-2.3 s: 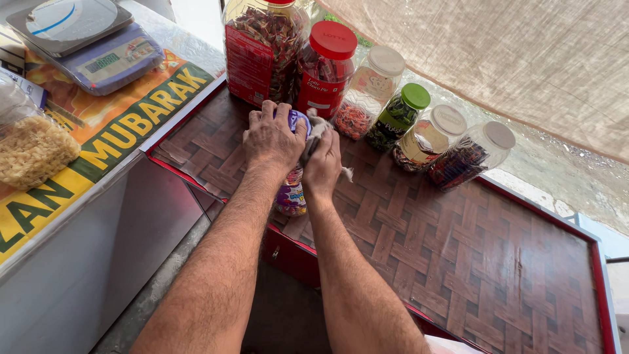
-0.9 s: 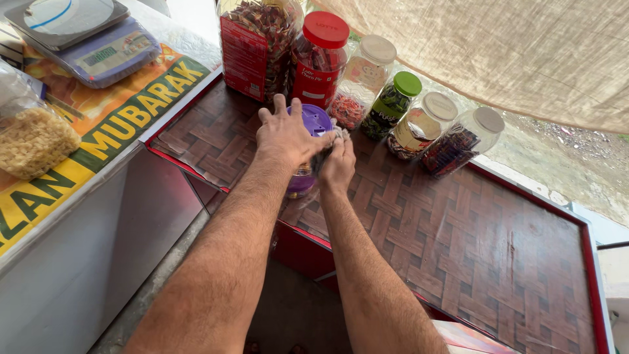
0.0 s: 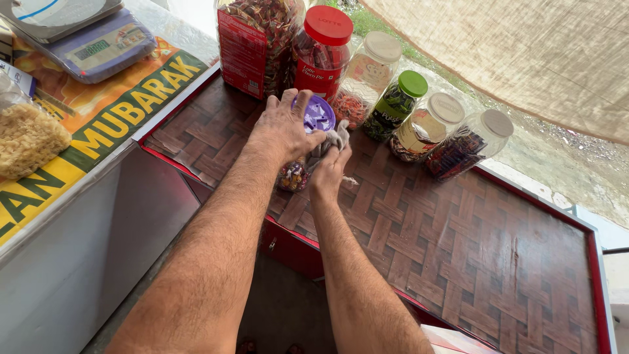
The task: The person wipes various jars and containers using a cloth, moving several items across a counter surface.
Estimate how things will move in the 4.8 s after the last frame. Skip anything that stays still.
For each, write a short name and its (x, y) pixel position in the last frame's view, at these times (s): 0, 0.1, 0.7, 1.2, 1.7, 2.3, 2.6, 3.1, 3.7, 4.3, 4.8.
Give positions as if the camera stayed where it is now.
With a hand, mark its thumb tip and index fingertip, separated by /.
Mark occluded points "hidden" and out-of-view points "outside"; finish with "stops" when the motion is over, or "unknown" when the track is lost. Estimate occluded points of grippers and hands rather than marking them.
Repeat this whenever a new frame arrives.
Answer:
grey wiping cloth: (333, 142) (329, 145) (331, 146) (331, 150) (338, 138) (309, 183) (339, 149) (326, 144) (345, 141) (319, 166) (336, 139)
left hand: (325, 137)/(307, 92) (320, 131)/(308, 90) (332, 146)/(287, 96) (330, 148)/(324, 104) (340, 128)/(284, 94) (329, 149)/(305, 99) (335, 133)/(285, 97) (329, 122)/(302, 73) (343, 129)/(291, 107) (331, 133)/(304, 98) (330, 123)/(271, 94)
right hand: (339, 141)/(346, 132) (339, 144)/(334, 143) (341, 142)/(344, 133) (338, 147)/(335, 148) (339, 140)/(343, 130) (291, 163)/(296, 166) (300, 144)/(338, 133) (318, 152)/(325, 146) (338, 151)/(341, 140) (317, 168)/(311, 166) (326, 151)/(323, 150)

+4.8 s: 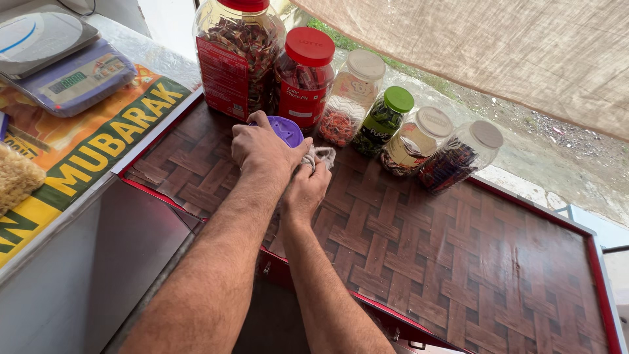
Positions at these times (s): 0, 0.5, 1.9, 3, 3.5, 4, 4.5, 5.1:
candy jar with purple lid: (279, 157) (273, 157) (263, 184) (271, 184) stops
grey wiping cloth: (318, 157) (299, 183) (273, 118) (286, 121) (271, 118) (285, 117) (314, 131) (303, 114)
left hand: (309, 143)/(247, 115) (304, 147)/(277, 107) (258, 153)/(247, 120) (269, 168)/(257, 121) (279, 182)/(264, 125) (274, 175)/(262, 119) (277, 163)/(266, 120) (279, 162)/(268, 121)
right hand: (308, 170)/(306, 169) (291, 177)/(293, 177) (261, 150)/(261, 131) (257, 151)/(275, 120) (264, 132)/(286, 126) (267, 148)/(276, 134) (278, 152)/(297, 137) (274, 145)/(296, 114)

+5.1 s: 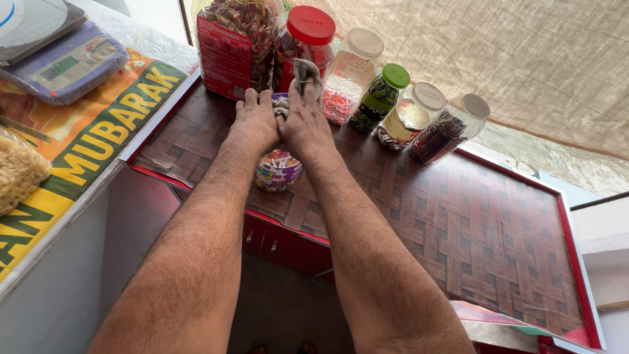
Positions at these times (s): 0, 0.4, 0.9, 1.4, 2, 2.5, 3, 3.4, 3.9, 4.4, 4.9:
candy jar with purple lid: (279, 155) (277, 148) (285, 134) (282, 133) (286, 137) (286, 137) (275, 144) (275, 135) (270, 134) (267, 123) (267, 122)
grey wiping cloth: (304, 81) (307, 95) (317, 119) (303, 120) (306, 119) (308, 94) (304, 75) (303, 100) (296, 102) (300, 111) (309, 117)
left hand: (283, 131)/(269, 92) (294, 138)/(264, 85) (310, 94)/(278, 77) (295, 94)/(282, 84) (299, 94)/(283, 85) (300, 91)/(285, 85) (273, 97)/(275, 85) (287, 106)/(246, 84) (292, 100)/(270, 83) (282, 87)/(272, 86) (281, 86)/(270, 84)
right hand: (278, 113)/(296, 81) (302, 97)/(300, 92) (323, 120)/(313, 121) (315, 117)/(300, 116) (319, 117)/(305, 130) (318, 102)/(310, 102) (300, 108)/(315, 92) (306, 101)/(305, 91) (301, 111)/(297, 102) (278, 135)/(291, 117) (269, 120)/(294, 115)

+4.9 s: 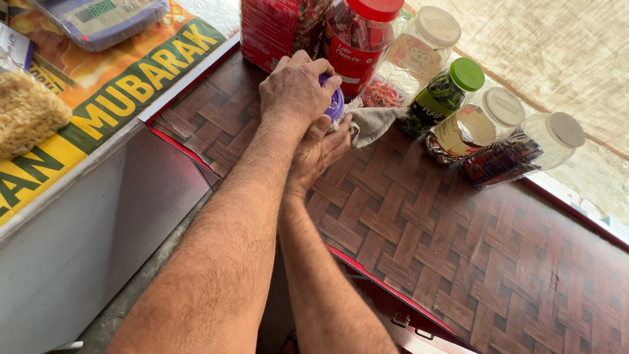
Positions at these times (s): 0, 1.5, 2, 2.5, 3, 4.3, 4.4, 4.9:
candy jar with purple lid: (316, 118) (328, 140) (321, 125) (333, 144) (327, 118) (425, 184) (449, 194) (500, 210)
grey wiping cloth: (366, 124) (370, 101) (370, 119) (343, 149) (378, 93) (428, 197) (441, 211) (439, 244)
left hand: (342, 82)/(329, 77) (353, 104)/(356, 74) (357, 106)/(302, 67) (357, 124)/(369, 69) (365, 93)/(318, 63) (442, 182)/(418, 115) (465, 190)/(441, 125) (490, 172)/(472, 148)
right hand: (322, 120)/(348, 116) (387, 103)/(357, 93) (352, 119)/(361, 104) (375, 123)/(350, 117) (358, 122)/(353, 110) (475, 177)/(468, 180) (493, 186)/(494, 189) (467, 210)/(537, 194)

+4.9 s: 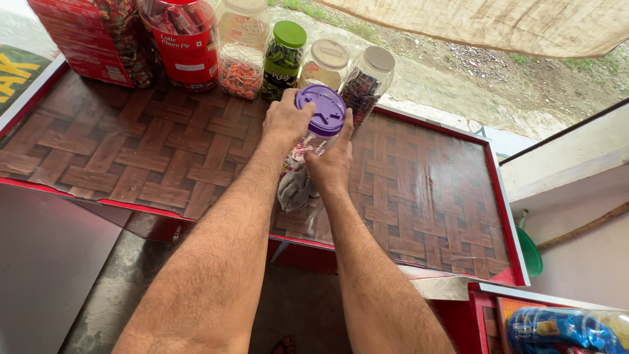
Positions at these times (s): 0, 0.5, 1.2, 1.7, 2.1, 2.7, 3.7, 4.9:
candy jar with purple lid: (312, 136) (373, 116) (406, 90) (424, 63) (421, 60) (404, 60) (411, 99) (411, 99)
grey wiping cloth: (297, 187) (363, 178) (389, 155) (409, 124) (410, 121) (388, 118) (358, 115) (252, 148)
left hand: (311, 106)/(295, 91) (379, 99)/(354, 83) (412, 69)/(379, 70) (429, 47)/(387, 64) (422, 42)/(376, 74) (401, 45)/(357, 77) (358, 97)/(338, 109) (232, 145)/(219, 150)
right hand: (307, 148)/(352, 109) (354, 126)/(415, 87) (388, 103)/(438, 63) (406, 80)/(451, 36) (403, 76)/(444, 35) (383, 81)/(439, 48) (368, 89)/(371, 90) (243, 152)/(260, 138)

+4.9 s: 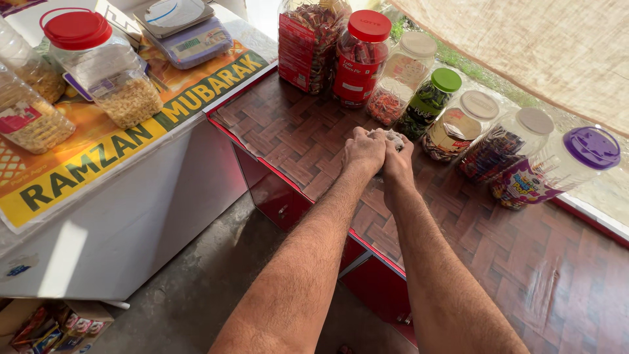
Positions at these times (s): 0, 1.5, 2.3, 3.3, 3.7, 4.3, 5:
grey wiping cloth: (390, 141) outside outside outside outside outside outside
Center Fruit jar with white lid: hidden outside outside outside (614, 312) (612, 297) (592, 250)
left hand: (378, 131)/(362, 133) outside outside outside outside/(611, 253) (620, 315)/outside (605, 236)/(611, 204)
right hand: (386, 139)/(398, 137) outside outside outside outside outside outside

